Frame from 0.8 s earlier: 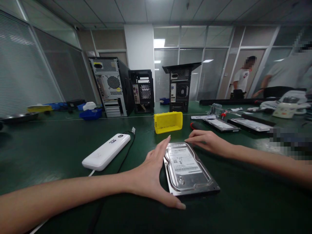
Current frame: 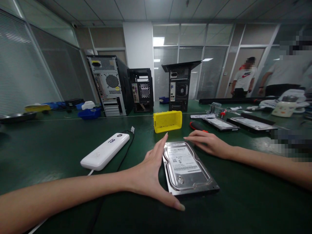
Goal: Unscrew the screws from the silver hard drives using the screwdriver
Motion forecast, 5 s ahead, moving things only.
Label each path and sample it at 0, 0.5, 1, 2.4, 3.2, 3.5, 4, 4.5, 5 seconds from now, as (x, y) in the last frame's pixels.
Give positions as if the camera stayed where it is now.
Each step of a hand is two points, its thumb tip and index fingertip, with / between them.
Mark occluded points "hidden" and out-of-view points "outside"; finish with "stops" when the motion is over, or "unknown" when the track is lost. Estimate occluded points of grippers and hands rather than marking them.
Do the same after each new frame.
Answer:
red and black screwdriver: (196, 128) (201, 132) (197, 104) (194, 106) (196, 104) (194, 105) stops
left hand: (180, 214)/(166, 135) (181, 216)/(164, 133) (173, 154)/(157, 132) (163, 137)/(158, 134) stops
right hand: (195, 145)/(184, 140) (194, 133)/(195, 127) (195, 102)/(194, 98) (192, 106)/(192, 96) (194, 90)/(196, 88) (190, 88)/(193, 85) (194, 84)/(191, 83) (195, 84)/(189, 84) (195, 82)/(186, 83)

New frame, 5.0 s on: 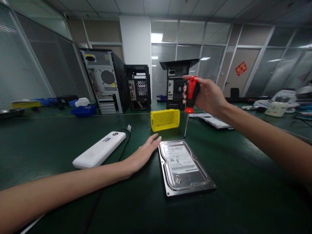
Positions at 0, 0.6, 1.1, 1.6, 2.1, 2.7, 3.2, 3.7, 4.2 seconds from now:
left hand: (160, 137)/(158, 134) (160, 137)/(158, 134) (160, 137)/(158, 134) (160, 137)/(157, 134) (160, 137)/(157, 134) (163, 139)/(158, 134) (169, 153)/(158, 134) (167, 149)/(159, 134) (166, 150)/(159, 134)
right hand: (194, 79)/(185, 80) (187, 75)/(181, 82) (185, 81)/(189, 85) (184, 84)/(187, 85) (190, 79)/(187, 84) (191, 83)/(192, 83) (190, 79)/(192, 82) (191, 76)/(190, 80) (194, 76)/(190, 83)

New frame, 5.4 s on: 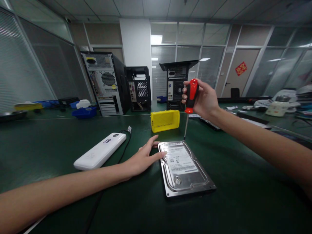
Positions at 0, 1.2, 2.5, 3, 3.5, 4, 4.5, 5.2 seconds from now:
red and black screwdriver: (190, 103) (189, 103) (191, 103) (191, 104) (190, 102) (190, 102) (188, 100) (198, 103)
left hand: (166, 151)/(159, 135) (166, 151)/(159, 136) (172, 153)/(167, 138) (179, 149)/(177, 142) (179, 148)/(176, 142) (177, 146)/(174, 139) (175, 147)/(172, 139) (178, 146)/(175, 139)
right hand: (196, 77)/(189, 85) (194, 79)/(190, 81) (185, 86)/(188, 80) (186, 85)/(190, 85) (186, 86)/(186, 89) (188, 92)/(186, 89) (191, 81)/(186, 83) (201, 85)/(196, 89)

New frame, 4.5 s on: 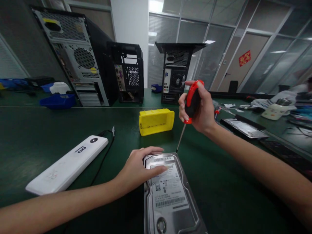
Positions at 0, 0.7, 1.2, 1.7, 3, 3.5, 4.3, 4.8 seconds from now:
red and black screwdriver: (190, 112) (204, 121) (205, 122) (206, 124) (196, 122) stops
left hand: (165, 169)/(163, 153) (169, 171)/(166, 155) (169, 173)/(166, 156) stops
right hand: (199, 85)/(189, 86) (214, 97)/(204, 100) (210, 107)/(204, 100) (218, 106)/(202, 91) (195, 90)/(190, 102) (196, 100)/(192, 101) (200, 100)/(190, 102) (195, 85)/(191, 103)

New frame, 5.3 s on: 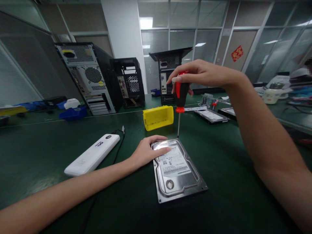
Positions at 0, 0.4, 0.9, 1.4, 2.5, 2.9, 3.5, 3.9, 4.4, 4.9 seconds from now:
right hand: (175, 83)/(168, 86) (179, 81)/(165, 81) (172, 79)/(179, 89) (176, 79)/(164, 85) (174, 78)/(175, 91) (172, 83)/(170, 86) (173, 83)/(181, 87) (172, 86)/(180, 85) (173, 86)/(178, 86) (171, 86)/(173, 82)

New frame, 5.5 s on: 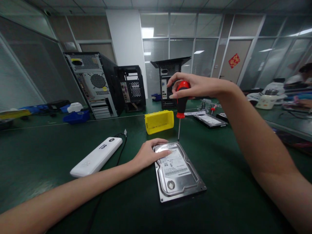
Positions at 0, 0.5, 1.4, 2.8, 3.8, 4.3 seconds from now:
right hand: (173, 97)/(168, 88) (174, 91)/(167, 88) (173, 89)/(167, 84) (175, 92)/(168, 89) (175, 95)/(174, 96) (176, 94)/(174, 94)

